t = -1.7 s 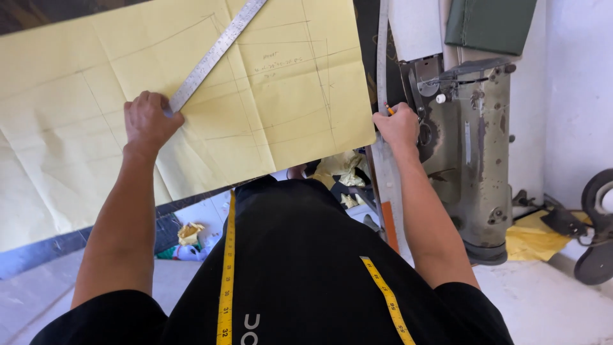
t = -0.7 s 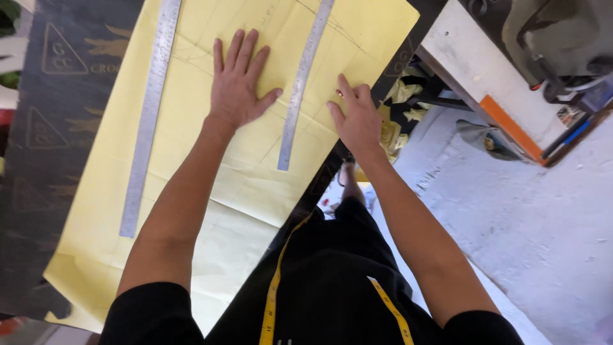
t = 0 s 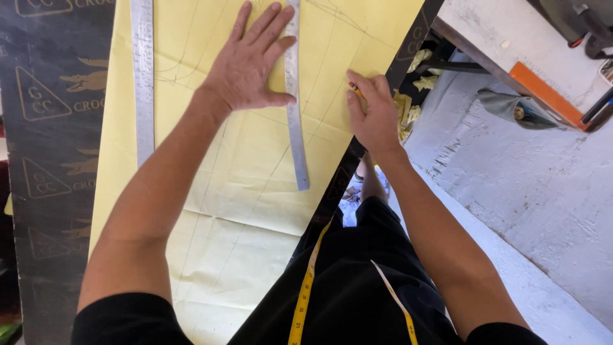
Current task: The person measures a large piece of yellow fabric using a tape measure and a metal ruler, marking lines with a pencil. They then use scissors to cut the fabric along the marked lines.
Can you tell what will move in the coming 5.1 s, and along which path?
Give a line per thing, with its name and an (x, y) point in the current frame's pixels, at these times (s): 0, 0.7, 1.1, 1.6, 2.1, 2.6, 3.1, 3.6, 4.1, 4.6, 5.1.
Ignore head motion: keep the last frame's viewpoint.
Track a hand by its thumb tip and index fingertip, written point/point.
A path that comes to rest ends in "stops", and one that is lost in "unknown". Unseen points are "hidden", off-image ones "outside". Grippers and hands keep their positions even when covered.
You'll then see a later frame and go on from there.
L-shaped metal ruler: (143, 43) (143, 43) (143, 43) (143, 43) (143, 43) (143, 43) (143, 43) (143, 43) (143, 43) (158, 141) (153, 71)
curved metal ruler: (292, 72) (296, 66) (294, 69) (293, 72) (289, 77) (293, 112) (333, 123) (343, 126) (337, 120) (370, 104) (246, 61)
yellow pencil: (353, 86) (325, 5) (340, 42) (356, 86) (372, 128) (384, 201) (434, 135) (339, 111) hidden hidden hidden
large yellow pattern sheet: (230, 153) (225, 218) stops
left hand: (296, 104)/(295, 39) (299, 101)/(300, 24) (296, 97)/(297, 23) (294, 99)/(297, 23) (294, 106)/(289, 32) (335, 154)/(301, 122) (344, 128)/(299, 98) (346, 124)/(300, 104) (346, 123)/(300, 101) (173, 189)/(144, 197) (223, 187)/(224, 181)
right hand: (352, 91)/(348, 75) (325, 5)/outside outside/(335, 31) (321, 5)/(328, 27) (376, 113)/(364, 125) (375, 200)/(377, 187) (444, 120)/(424, 124) (329, 109)/(318, 108) (395, 128)/(401, 129) (453, 176)/(461, 163) (367, 168)/(369, 147)

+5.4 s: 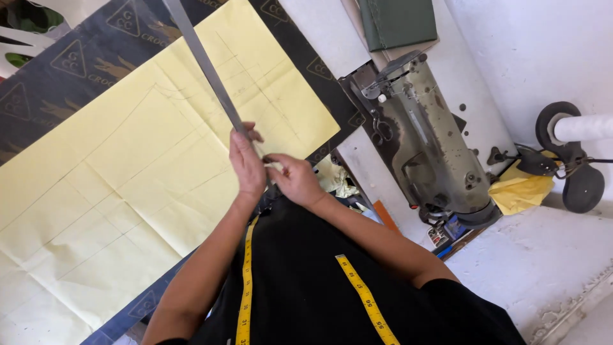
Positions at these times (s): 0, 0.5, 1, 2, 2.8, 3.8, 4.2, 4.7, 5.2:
L-shaped metal ruler: (201, 58) (350, 51) (338, 87) stops
curved metal ruler: (216, 84) (355, 79) (354, 116) stops
metal tailor's scissors: (374, 117) (374, 117) (374, 115) (379, 110) (313, 198) (314, 197) (317, 197) (312, 186) (304, 175)
large yellow pattern sheet: (134, 168) (134, 168) (134, 168) (114, 197) (127, 197) (147, 186) (152, 184) (153, 180) (163, 170)
left hand: (233, 136)/(252, 128) (370, 113)/(364, 111) (285, 153)/(282, 141) (245, 206)/(226, 191) (262, 199)/(248, 184) (274, 187)/(262, 176) (273, 184)/(262, 176) (275, 186)/(261, 175) (248, 126)/(233, 111)
right hand: (263, 171)/(266, 159) (367, 148)/(372, 139) (374, 130)/(381, 119) (383, 136)/(385, 131) (319, 221)/(319, 215) (326, 219)/(326, 216) (320, 225)/(331, 225) (309, 213)/(317, 214) (301, 197)/(312, 198)

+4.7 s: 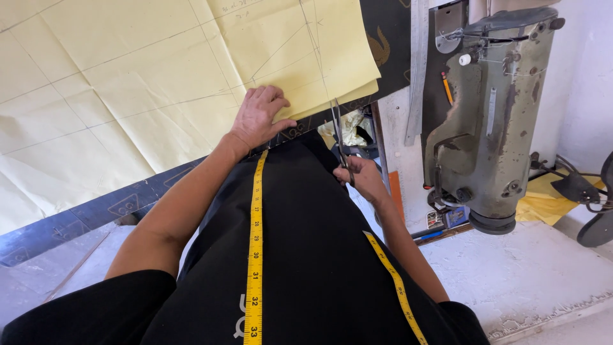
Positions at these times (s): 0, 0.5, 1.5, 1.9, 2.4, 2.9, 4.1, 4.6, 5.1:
metal tailor's scissors: (340, 139) (334, 121) (331, 119) (329, 105) (328, 104) (326, 86) (325, 64) (326, 32) (323, 28)
large yellow pattern sheet: (153, 77) (169, 63) (177, 50) (175, 49) (172, 47) (170, 41) (164, 31) (156, 24) (153, 22)
left hand: (298, 125)/(285, 107) (288, 39)/(274, 9) (288, 30)/(274, 0) (287, 28)/outside (287, 28)/outside (287, 26)/outside (285, 25)/outside (284, 22)/outside (283, 21)/outside
right hand: (329, 171)/(337, 174) (324, 149)/(336, 153) (322, 146)/(341, 154) (317, 130)/(332, 142) (315, 127)/(331, 141) (310, 111)/(330, 127) (310, 89)/(328, 107) (316, 59)/(334, 73) (311, 55)/(330, 70)

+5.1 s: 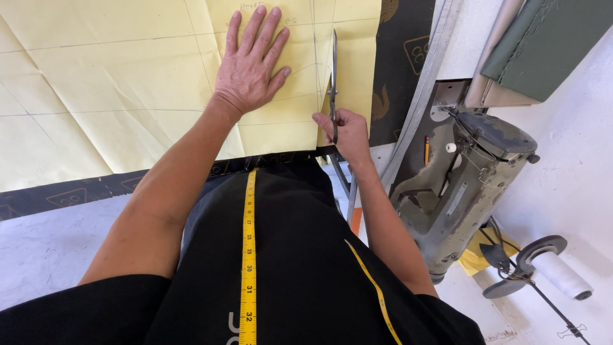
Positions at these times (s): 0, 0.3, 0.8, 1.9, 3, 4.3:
metal tailor's scissors: (332, 90) (333, 73) (330, 64) (382, 3) (388, 14) (316, 25)
large yellow pattern sheet: (144, 72) (140, 71) (140, 69) (181, 77) (171, 72) (145, 60)
left hand: (292, 68)/(288, 25) (292, 68)/(288, 26) (291, 68)/(287, 25) (337, 62)/(318, 46) (311, 51)/(308, 54) (289, 51)/(289, 54)
right hand: (314, 114)/(329, 133) (311, 100)/(334, 121) (308, 89)/(327, 111) (401, 39)/(425, 24) (398, 52)/(424, 45) (298, 58)/(312, 76)

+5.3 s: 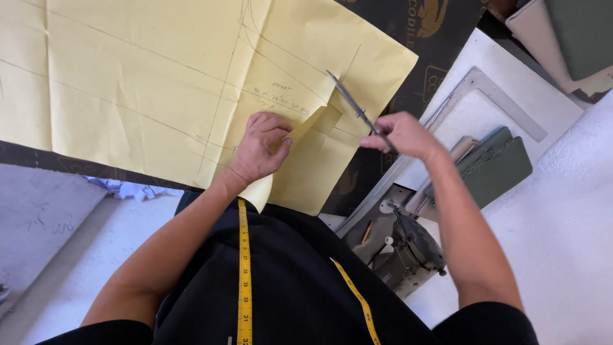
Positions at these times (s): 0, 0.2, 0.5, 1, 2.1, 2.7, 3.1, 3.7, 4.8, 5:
metal tailor's scissors: (359, 111) (361, 98) (358, 94) (342, 84) (317, 69) (303, 62) (297, 64) (273, 60) (239, 48) (237, 46)
large yellow pattern sheet: (168, 77) (171, 84) (166, 87) (153, 83) (124, 75) (114, 71) (106, 69) (99, 61) (82, 46) (81, 44)
left hand: (292, 140)/(290, 140) (291, 140)/(288, 140) (290, 139)/(286, 140) (272, 141)/(265, 143) (221, 131)/(210, 137) (198, 125)/(186, 132) (172, 115)/(162, 125) (155, 110)/(143, 118) (141, 111)/(127, 119) (138, 112)/(125, 120)
right hand: (360, 145)/(375, 145) (367, 130)/(386, 128) (366, 126)/(387, 123) (349, 120)/(372, 114) (328, 105)/(348, 99) (312, 100)/(333, 96) (303, 102)/(323, 100) (267, 98)/(290, 106) (220, 69)/(231, 94) (217, 65)/(228, 90)

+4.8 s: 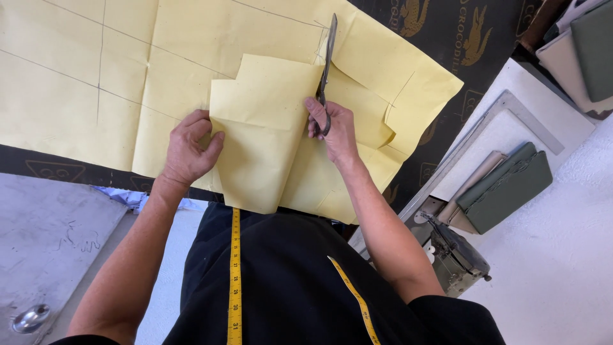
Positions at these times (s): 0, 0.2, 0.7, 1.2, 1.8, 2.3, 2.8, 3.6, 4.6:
metal tailor's scissors: (324, 79) (322, 76) (320, 66) (316, 65) (349, 78) (392, 31) (396, 14) (391, 2) (353, 3)
large yellow pattern sheet: (177, 77) (177, 74) (173, 74) (168, 74) (171, 76) (194, 70) (200, 69) (201, 82) (189, 89)
left hand: (220, 133)/(207, 141) (218, 135)/(205, 141) (216, 136)/(205, 143) (219, 142)/(206, 148) (293, 91)/(279, 55) (297, 90)/(286, 54) (297, 89)/(285, 52) (296, 88)/(283, 50) (294, 93)/(284, 51)
right hand: (307, 97)/(310, 117) (305, 94)/(308, 114) (302, 81)/(301, 103) (298, 77)/(299, 100) (355, 99)/(358, 117) (402, 57)/(416, 59) (415, 42)/(431, 33) (411, 30)/(442, 5) (375, 34)/(395, 20)

